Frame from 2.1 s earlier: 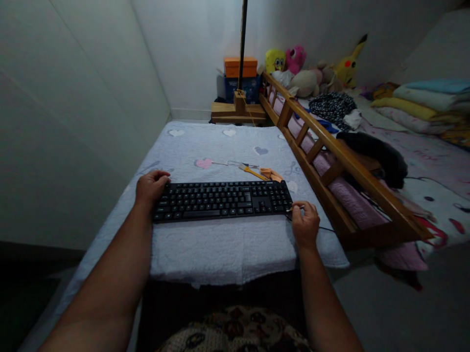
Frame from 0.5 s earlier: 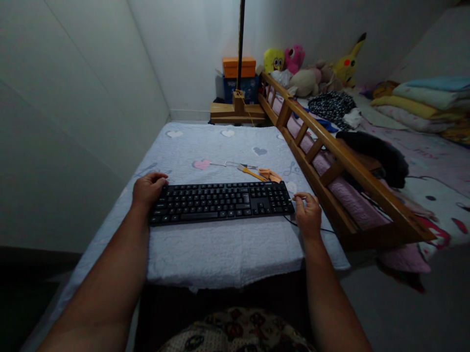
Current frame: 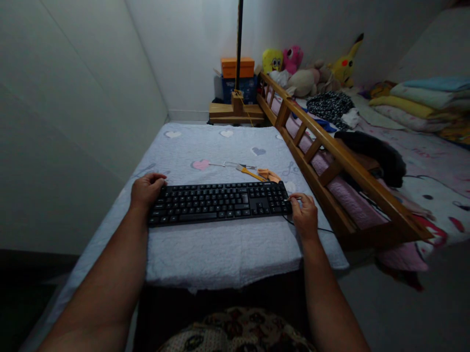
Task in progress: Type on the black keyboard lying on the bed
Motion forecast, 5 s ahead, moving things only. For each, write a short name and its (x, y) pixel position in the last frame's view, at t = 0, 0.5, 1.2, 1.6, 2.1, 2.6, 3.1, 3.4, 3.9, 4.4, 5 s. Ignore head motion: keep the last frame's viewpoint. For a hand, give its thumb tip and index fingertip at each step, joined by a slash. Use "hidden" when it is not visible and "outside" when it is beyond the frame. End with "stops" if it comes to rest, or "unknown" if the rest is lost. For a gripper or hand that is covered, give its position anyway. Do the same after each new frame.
small white-tipped cleaning swab: (291, 199) (297, 200) (297, 201) (299, 203) (301, 207) (298, 208) (298, 209) (301, 207) (299, 204) (296, 202) (300, 207)
right hand: (293, 199)/(289, 199) (298, 198)/(294, 198) (298, 199)/(294, 198) (300, 201)/(296, 201) (302, 206)/(298, 206) (300, 206)/(296, 207) (299, 206)/(296, 207) (302, 205)/(299, 206) (300, 203)/(296, 203) (298, 202)/(293, 202) (302, 206)/(298, 206)

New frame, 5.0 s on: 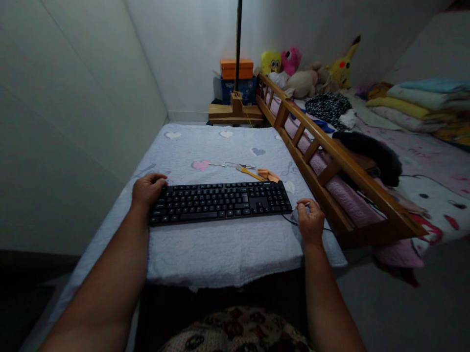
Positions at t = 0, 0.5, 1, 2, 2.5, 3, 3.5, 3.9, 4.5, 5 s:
small white-tipped cleaning swab: (299, 206) (293, 208) (292, 203) (291, 200) (294, 200) (295, 200) (297, 203) (299, 206) (300, 208) (299, 209)
right hand: (301, 205)/(297, 205) (295, 205)/(292, 207) (294, 203)/(290, 203) (293, 200)/(288, 200) (296, 200)/(291, 199) (297, 200)/(292, 199) (299, 202)/(295, 202) (300, 205)/(297, 204) (301, 207)/(298, 207) (301, 208)/(297, 209)

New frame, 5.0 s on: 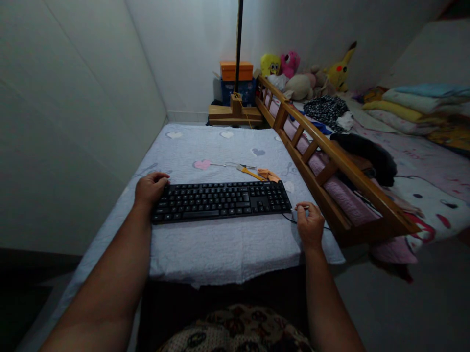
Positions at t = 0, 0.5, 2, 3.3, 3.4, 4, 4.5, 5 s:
small white-tipped cleaning swab: (298, 208) (294, 208) (283, 210) (277, 212) (276, 212) (275, 207) (274, 205) (276, 208)
right hand: (300, 207)/(296, 208) (295, 207)/(292, 209) (285, 209)/(280, 210) (278, 210)/(274, 213) (278, 210)/(273, 213) (277, 206)/(272, 208) (275, 202)/(271, 205) (278, 207)/(274, 210)

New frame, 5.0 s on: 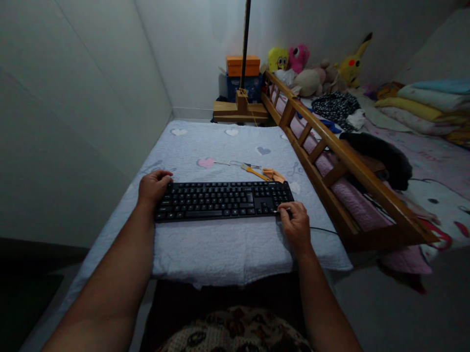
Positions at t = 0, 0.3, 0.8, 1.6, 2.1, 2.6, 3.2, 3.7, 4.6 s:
right hand: (283, 208)/(279, 212) (282, 207)/(278, 210) (279, 202)/(275, 204) (277, 203)/(273, 205) (275, 205)/(271, 208) (276, 209)/(272, 213) (282, 209)/(278, 212) (280, 210)/(276, 213) (273, 211)/(270, 214)

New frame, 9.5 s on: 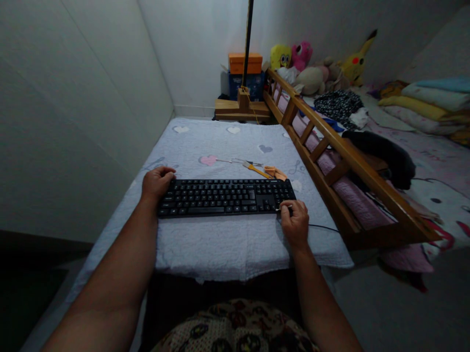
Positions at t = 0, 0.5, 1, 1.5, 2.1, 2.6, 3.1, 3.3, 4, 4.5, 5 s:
small white-tipped cleaning swab: (283, 207) (281, 208) (277, 208) (276, 205) (275, 201) (274, 201) (270, 203) (269, 203) (275, 201) (269, 203) (270, 206)
right hand: (285, 207)/(280, 209) (283, 207)/(279, 209) (278, 207)/(275, 211) (277, 204)/(273, 208) (276, 202)/(271, 204) (276, 202)/(272, 204) (272, 202)/(267, 206) (271, 202)/(267, 206) (277, 202)/(272, 204) (271, 202)/(267, 206) (271, 205)/(267, 208)

